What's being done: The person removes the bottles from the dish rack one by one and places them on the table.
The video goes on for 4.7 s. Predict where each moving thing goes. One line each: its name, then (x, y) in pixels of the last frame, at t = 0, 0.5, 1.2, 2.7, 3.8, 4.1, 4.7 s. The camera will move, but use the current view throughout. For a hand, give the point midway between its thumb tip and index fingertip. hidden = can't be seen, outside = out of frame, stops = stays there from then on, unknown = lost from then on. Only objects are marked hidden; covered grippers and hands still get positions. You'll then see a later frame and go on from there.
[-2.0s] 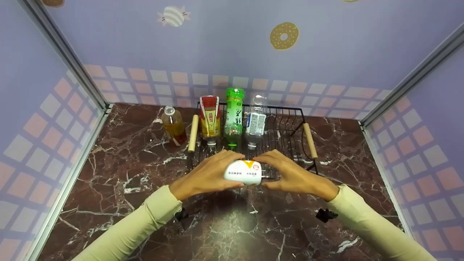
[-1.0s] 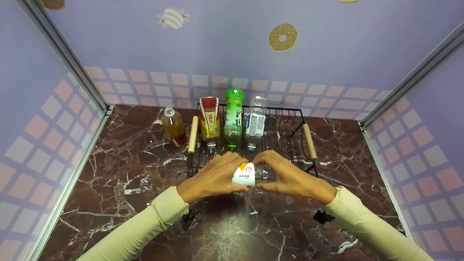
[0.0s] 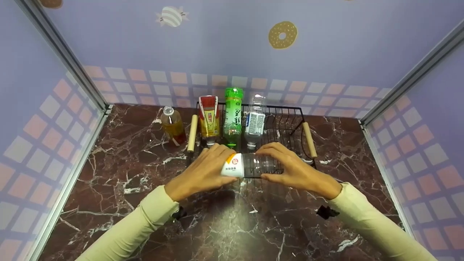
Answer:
clear bottle with white and orange label: (238, 165) (226, 158) (213, 154) (171, 147) (151, 149) (152, 144) (152, 143)
left hand: (233, 165) (219, 159) (206, 155) (170, 149) (151, 150) (151, 144) (150, 140)
right hand: (256, 163) (260, 155) (262, 155) (266, 152) stops

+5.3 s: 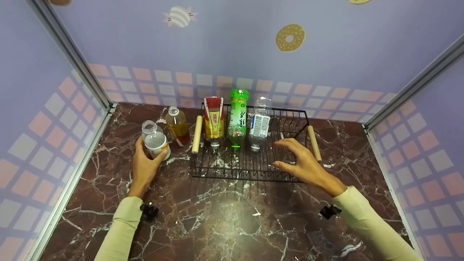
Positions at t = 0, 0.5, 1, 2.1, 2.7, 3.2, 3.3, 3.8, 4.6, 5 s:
left hand: (153, 140) (148, 143) (157, 148) (182, 158) (194, 165) (198, 165) (198, 164) (199, 159) stops
right hand: (273, 151) (273, 149) (274, 147) (278, 135) (279, 133) (278, 131) (278, 130) (277, 128) (272, 126) (270, 124)

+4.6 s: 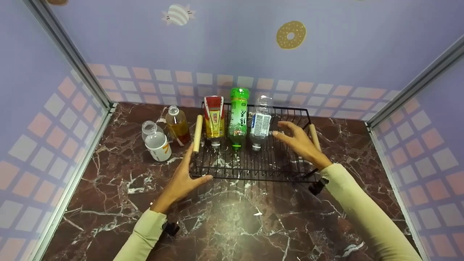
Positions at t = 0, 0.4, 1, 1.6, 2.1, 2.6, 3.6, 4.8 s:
clear water bottle with blue and white label: (261, 124) (261, 124) (261, 124) (260, 124) (260, 124) (261, 124) (273, 127) (283, 136)
right hand: (274, 125) (272, 123) (269, 122) (265, 120) (265, 120) (265, 121) (276, 126) (285, 135)

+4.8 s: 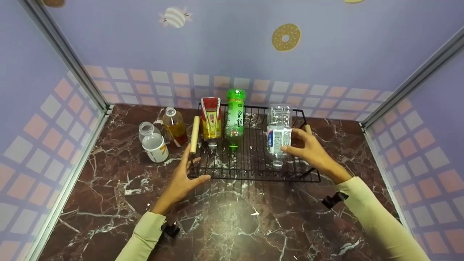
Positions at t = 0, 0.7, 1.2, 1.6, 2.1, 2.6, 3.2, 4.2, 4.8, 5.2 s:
clear water bottle with blue and white label: (279, 136) (277, 141) (273, 144) (272, 146) (268, 149) (266, 152) (261, 156) (255, 167) (253, 176) (252, 182)
left hand: (197, 157) (197, 157) (197, 157) (197, 157) (195, 153) (199, 153) (208, 154) (232, 157) (236, 166) (241, 175)
right hand: (281, 136) (281, 141) (279, 141) (279, 143) (275, 149) (274, 151) (269, 157) (265, 167) (262, 174) (258, 178)

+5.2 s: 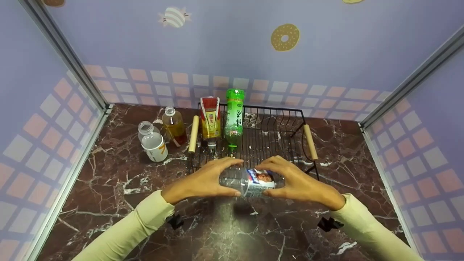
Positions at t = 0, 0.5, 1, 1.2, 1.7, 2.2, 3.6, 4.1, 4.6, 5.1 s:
clear water bottle with blue and white label: (251, 181) (249, 183) (251, 186) (250, 188) (244, 187) (225, 179) (165, 150) (167, 148) (172, 149) (175, 146)
left hand: (240, 174) (242, 182) (246, 187) (247, 188) (237, 189) (219, 182) (162, 156) (166, 154) (169, 151) (171, 149)
right hand: (257, 178) (255, 182) (253, 185) (252, 186) (255, 182) (259, 177) (266, 159) (271, 152) stops

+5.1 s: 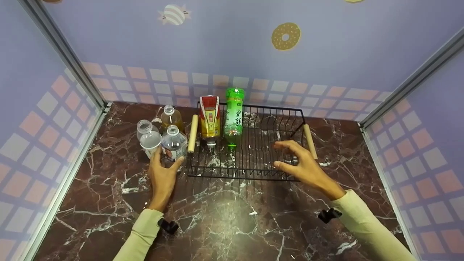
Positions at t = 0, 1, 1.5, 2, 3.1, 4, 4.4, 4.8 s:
left hand: (170, 149) (170, 148) (169, 160) (188, 163) (195, 159) stops
right hand: (272, 151) (274, 152) (273, 151) (272, 148) (269, 141) (263, 130) (255, 127) (249, 124)

